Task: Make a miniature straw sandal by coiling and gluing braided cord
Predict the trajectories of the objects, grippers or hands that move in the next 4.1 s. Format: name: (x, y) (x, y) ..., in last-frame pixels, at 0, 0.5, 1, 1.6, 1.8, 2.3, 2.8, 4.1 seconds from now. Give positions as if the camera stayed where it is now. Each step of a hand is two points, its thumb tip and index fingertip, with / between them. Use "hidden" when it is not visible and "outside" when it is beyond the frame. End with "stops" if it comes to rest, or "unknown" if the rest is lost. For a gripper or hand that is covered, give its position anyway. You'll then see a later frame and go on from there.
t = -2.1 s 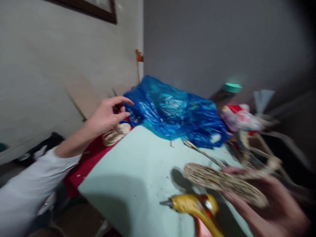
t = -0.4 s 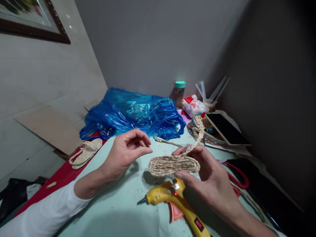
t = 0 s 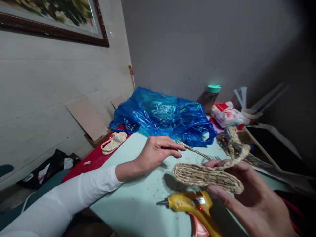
coiled straw sole with trailing braided cord: (206, 177) (207, 180) (206, 178) (206, 178) (206, 178) (208, 178) (206, 181) (204, 189)
left hand: (183, 154)/(187, 154) (177, 143)/(179, 151) (179, 147)/(181, 150) (180, 153)/(176, 147) (183, 157)/(180, 145) (179, 150)/(174, 143) (181, 149)/(183, 150) (199, 182)/(210, 183)
right hand: (211, 185)/(217, 169) (209, 187)/(217, 172) (210, 185)/(221, 173) (211, 187)/(222, 174) (209, 185)/(220, 173) (211, 182)/(221, 171) (208, 190)/(220, 176) (221, 172)/(219, 173)

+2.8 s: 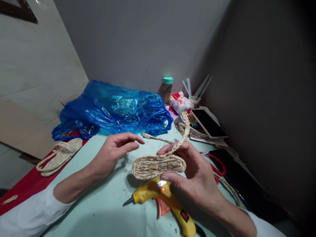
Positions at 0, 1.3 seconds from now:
coiled straw sole with trailing braided cord: (159, 167) (159, 174)
left hand: (139, 142)/(142, 142) (155, 169)/(163, 166)
right hand: (161, 174)/(169, 157) (171, 154)/(170, 155)

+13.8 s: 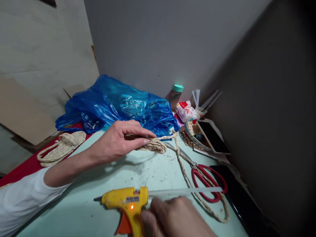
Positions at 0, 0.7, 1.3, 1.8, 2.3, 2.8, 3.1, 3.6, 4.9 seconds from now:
coiled straw sole with trailing braided cord: (148, 144) (155, 160) (153, 158) (151, 158) (150, 158) (152, 158) (153, 158) (159, 154) (183, 153)
left hand: (150, 140)/(157, 138) (154, 155)/(162, 153) (152, 154)/(157, 153) (151, 154)/(155, 153) (152, 153)/(155, 153) (153, 152)/(156, 153) (153, 152)/(156, 151) (160, 151)/(163, 150) (192, 149)/(188, 150)

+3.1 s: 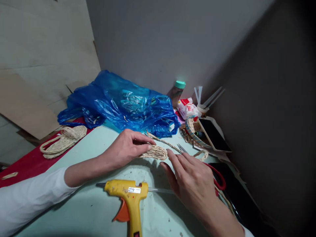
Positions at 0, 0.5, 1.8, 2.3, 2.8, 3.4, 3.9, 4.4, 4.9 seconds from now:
coiled straw sole with trailing braided cord: (152, 152) (158, 149) (182, 148) (180, 144) (176, 144) (177, 146) (178, 146) (178, 144) (178, 148)
left hand: (152, 147)/(155, 145) (159, 145)/(162, 144) (191, 143)/(188, 145) (190, 146)/(191, 144) (182, 147)/(186, 146) (183, 147)/(185, 146) (184, 143)/(186, 140) (185, 142)/(185, 139) (189, 143)/(187, 142)
right hand: (166, 161)/(167, 152) (174, 157)/(172, 147) (197, 154)/(192, 144) (196, 153)/(196, 142) (207, 153)/(192, 145) (202, 155)/(190, 147) (200, 151)/(191, 149) (189, 150)/(185, 145) (190, 149)/(189, 146)

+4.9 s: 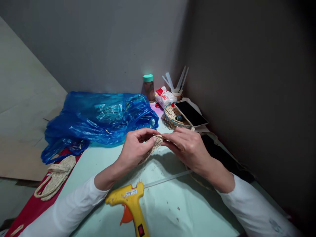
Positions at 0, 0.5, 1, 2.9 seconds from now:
coiled straw sole with trailing braided cord: (154, 145) (152, 159) (148, 157) (101, 108)
left hand: (160, 137)/(161, 136) (167, 144)/(163, 138) (159, 140)/(161, 128) (86, 86)/(84, 78)
right hand: (163, 141)/(163, 139) (168, 141)/(164, 136) (172, 132)/(169, 123) (156, 200)/(145, 170)

